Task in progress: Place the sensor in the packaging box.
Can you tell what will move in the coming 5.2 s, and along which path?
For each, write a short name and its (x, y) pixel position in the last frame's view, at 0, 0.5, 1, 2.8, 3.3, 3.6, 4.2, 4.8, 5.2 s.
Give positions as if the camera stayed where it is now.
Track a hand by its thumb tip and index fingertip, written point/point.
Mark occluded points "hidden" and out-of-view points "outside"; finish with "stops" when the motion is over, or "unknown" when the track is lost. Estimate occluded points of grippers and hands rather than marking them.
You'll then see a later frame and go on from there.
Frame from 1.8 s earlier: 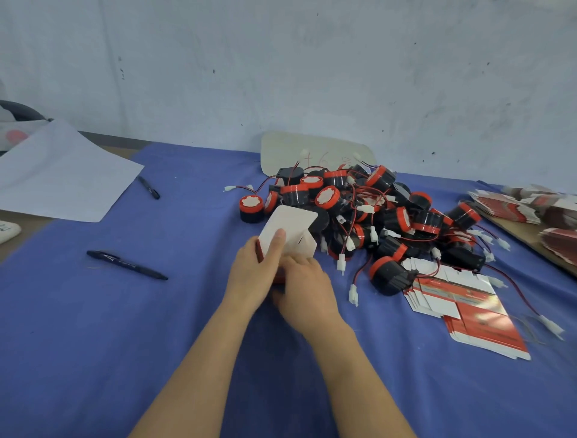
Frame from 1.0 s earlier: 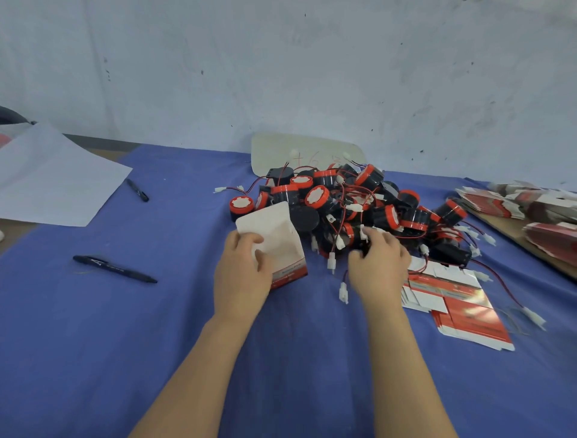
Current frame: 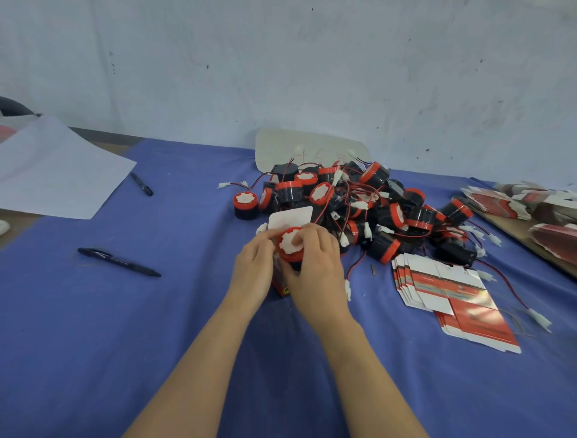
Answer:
red and white packaging box: (287, 262) (292, 248) (292, 252) (289, 253) (294, 254) stops
black and red wired sensor: (293, 247) (288, 256) (287, 262) (287, 265) (291, 265) stops
left hand: (269, 242)/(291, 225) (291, 252)/(285, 231) (287, 256)/(261, 229) (293, 265)/(276, 216) (297, 260)/(281, 215) stops
right hand: (280, 256)/(292, 245) (302, 252)/(302, 255) (324, 220)/(321, 211) (301, 250)/(294, 252) (309, 222)/(308, 227) (309, 241)/(304, 241) (302, 254)/(303, 266) (320, 257)/(312, 250) (313, 254)/(311, 249)

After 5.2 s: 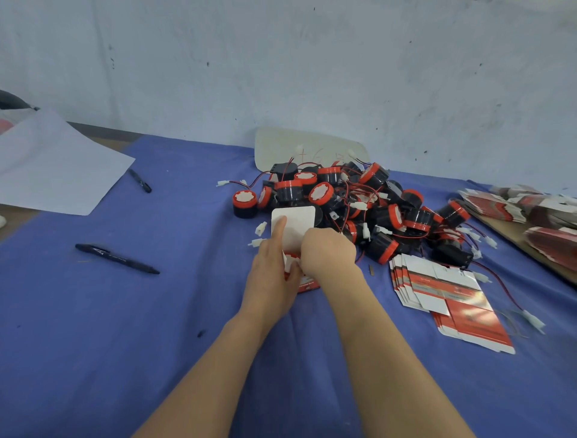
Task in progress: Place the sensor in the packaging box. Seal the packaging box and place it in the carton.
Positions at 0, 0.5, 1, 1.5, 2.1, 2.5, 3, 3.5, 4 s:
red and white packaging box: (294, 254) (294, 256) (294, 260) (293, 267) (297, 266) (296, 266) (297, 268) stops
left hand: (297, 259)/(283, 214) (288, 250)/(280, 239) (277, 253)/(269, 245) (278, 249)/(283, 242) (282, 256)/(294, 248) (298, 270)/(295, 245) (291, 253)/(294, 242) (294, 259)/(295, 242) (293, 260)/(294, 242)
right hand: (312, 254)/(310, 248) (291, 239)/(298, 262) (329, 229)/(319, 228) (301, 256)/(299, 249) (303, 265)/(300, 251) (305, 273)/(304, 248) (305, 257)/(306, 247) (309, 251)/(316, 236) (317, 249)/(319, 235)

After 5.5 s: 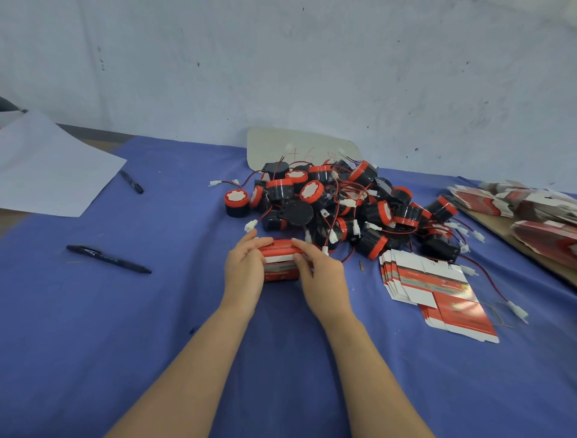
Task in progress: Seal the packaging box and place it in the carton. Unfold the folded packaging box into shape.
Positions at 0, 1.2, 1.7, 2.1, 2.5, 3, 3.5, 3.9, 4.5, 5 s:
red and white packaging box: (280, 259) (284, 254) (284, 255) (291, 242) outside hidden hidden hidden hidden hidden
red and white packaging box: (441, 294) (441, 294) (441, 294) (441, 294) (441, 294) (441, 294) (440, 288) (441, 251) (266, 212) (267, 231)
left hand: (255, 257)/(275, 236) (272, 247)/(277, 239) (267, 253)/(273, 238) (278, 230)/(272, 209) outside outside (411, 275)/(406, 277) (428, 234)/(415, 228) (250, 199)/(235, 201) (251, 211)/(237, 219)
right hand: (297, 254)/(293, 239) (289, 246)/(300, 242) (290, 250)/(303, 236) (304, 238)/(313, 223) outside outside (472, 307)/(472, 297) (457, 273)/(491, 246) (299, 216)/(288, 214) (299, 226)/(288, 224)

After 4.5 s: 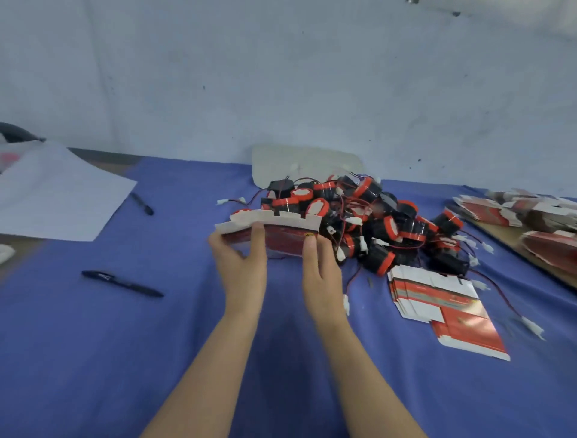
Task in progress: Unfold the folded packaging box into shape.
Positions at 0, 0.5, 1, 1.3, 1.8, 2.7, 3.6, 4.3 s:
red and white packaging box: (273, 235) (275, 253) (291, 246) (295, 258) (295, 262) (286, 271) (291, 280) (291, 283)
left hand: (258, 223)/(243, 225) (259, 234)/(245, 242) (274, 245)/(269, 222) (272, 248)/(279, 230) (291, 259)/(284, 237) (264, 255)/(273, 239) (267, 254)/(287, 246) (265, 251)/(273, 241)
right hand: (306, 238)/(295, 237) (305, 247)/(295, 246) (303, 244)/(302, 235) (304, 256)/(300, 249) (312, 257)/(308, 228) (286, 261)/(277, 255) (279, 264)/(284, 259) (286, 265)/(286, 253)

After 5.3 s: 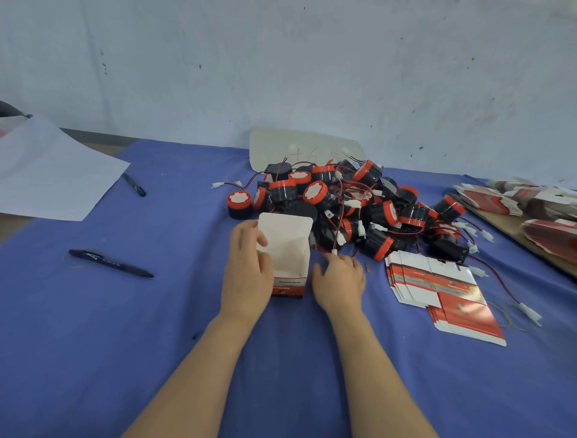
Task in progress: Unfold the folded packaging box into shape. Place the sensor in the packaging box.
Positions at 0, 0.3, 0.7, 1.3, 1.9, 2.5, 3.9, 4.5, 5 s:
red and white packaging box: (285, 259) (270, 247) (270, 250) (276, 255) (264, 260) (282, 255) (290, 250) stops
black and red wired sensor: (317, 193) (325, 201) (335, 221) (332, 228) (269, 229) (312, 242) (283, 258) (287, 259) (291, 260)
left hand: (257, 251)/(264, 241) (251, 244)/(246, 223) (249, 243)/(252, 225) (253, 235)/(266, 228) (252, 230)/(266, 224) (243, 250)/(259, 241) (273, 252)/(267, 245) (283, 254)/(287, 259) (284, 254)/(290, 253)
right hand: (320, 263)/(325, 252) (355, 211)/(336, 231) (373, 216)/(370, 203) (316, 226)/(344, 217) (257, 240)/(265, 211) (308, 233)/(314, 224) (332, 253)/(336, 261) (302, 249)/(302, 257) (328, 250)/(322, 238)

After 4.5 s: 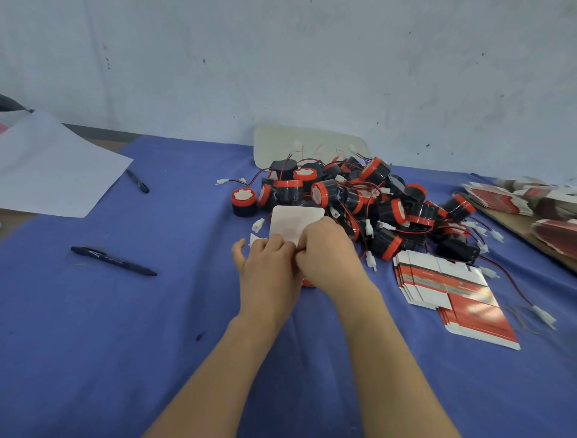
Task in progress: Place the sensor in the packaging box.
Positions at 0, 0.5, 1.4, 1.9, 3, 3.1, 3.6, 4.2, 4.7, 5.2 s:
left hand: (289, 253)/(293, 258) (291, 253)/(296, 252) (291, 253)/(295, 256) (295, 250)/(298, 249) (296, 253)/(302, 235) (295, 255)/(300, 237) (302, 257)/(310, 240) (301, 255)/(307, 245) (301, 256)/(310, 248) (297, 255)/(303, 254)
right hand: (309, 248)/(309, 256) (335, 249)/(329, 237) (321, 234)/(306, 229) (303, 247)/(298, 239) (323, 251)/(320, 241) (324, 250)/(330, 239) (320, 247)/(307, 237) (325, 248)/(328, 237) (320, 255)/(318, 246) (314, 240)/(317, 245)

